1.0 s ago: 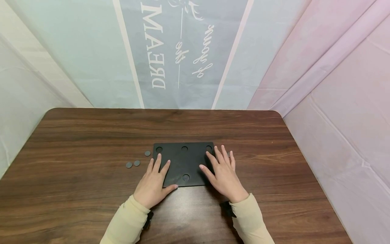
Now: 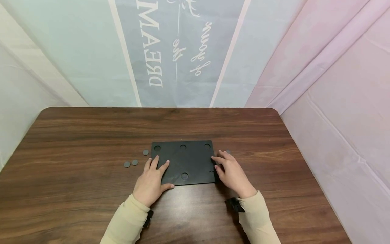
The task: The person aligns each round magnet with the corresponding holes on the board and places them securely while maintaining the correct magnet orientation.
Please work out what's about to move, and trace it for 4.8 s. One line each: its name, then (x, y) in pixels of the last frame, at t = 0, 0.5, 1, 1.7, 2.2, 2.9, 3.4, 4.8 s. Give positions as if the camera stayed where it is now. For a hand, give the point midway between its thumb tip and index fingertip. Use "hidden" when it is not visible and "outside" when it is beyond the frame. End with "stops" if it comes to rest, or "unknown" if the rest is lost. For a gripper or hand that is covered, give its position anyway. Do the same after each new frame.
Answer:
round gray magnet: hidden hidden (222, 164) (220, 163) (220, 163) (219, 163) (216, 163) (204, 166)
right hand: (217, 163) (221, 165) (220, 165) (222, 165) (221, 166) (221, 166) (220, 166) (206, 170)

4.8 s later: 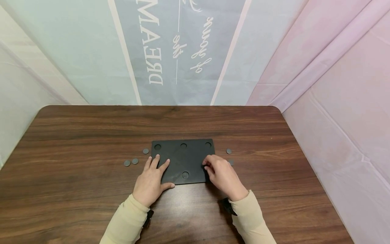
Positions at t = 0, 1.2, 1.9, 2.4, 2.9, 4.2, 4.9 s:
round gray magnet: (205, 165) (194, 169) (188, 172) (185, 173) stops
right hand: (207, 169) (196, 172) (190, 172) (186, 175) stops

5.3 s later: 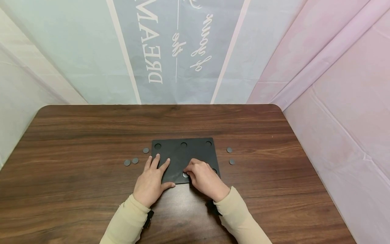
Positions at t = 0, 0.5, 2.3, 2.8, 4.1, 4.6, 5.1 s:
right hand: (188, 175) (192, 173) (211, 167) (215, 166) (226, 165) (229, 165) (231, 164)

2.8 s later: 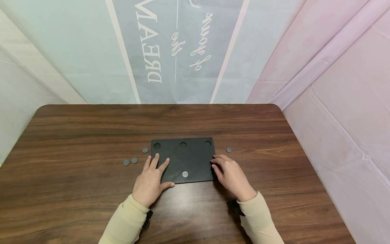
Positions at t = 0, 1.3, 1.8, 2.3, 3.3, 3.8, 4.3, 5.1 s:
round gray magnet: hidden hidden hidden hidden (229, 163) (227, 164) (223, 165) (217, 166)
right hand: (215, 165) (226, 164) (229, 165) (231, 164) (231, 167) (230, 168) (225, 168) (221, 169)

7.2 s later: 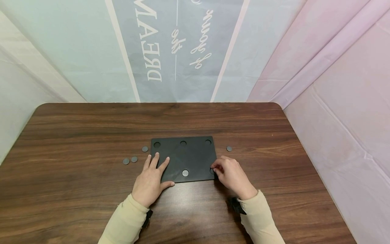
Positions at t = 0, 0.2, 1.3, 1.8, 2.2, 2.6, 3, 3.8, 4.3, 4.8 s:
right hand: (216, 172) (216, 172) (216, 171) (220, 168) (222, 161) (224, 158) (227, 155) (229, 154) stops

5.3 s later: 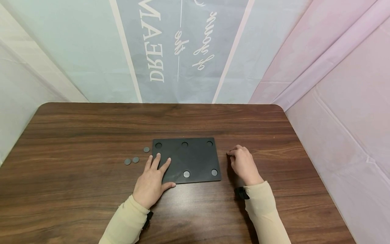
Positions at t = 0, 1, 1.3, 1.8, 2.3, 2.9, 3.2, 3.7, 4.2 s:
round gray magnet: (230, 152) (230, 154) (230, 154) (229, 152) (225, 149) (220, 146) (219, 145) (215, 144) (212, 142)
right hand: (234, 156) (234, 156) (233, 156) (232, 154) (228, 150) (224, 147) (222, 145) (220, 145) (217, 143)

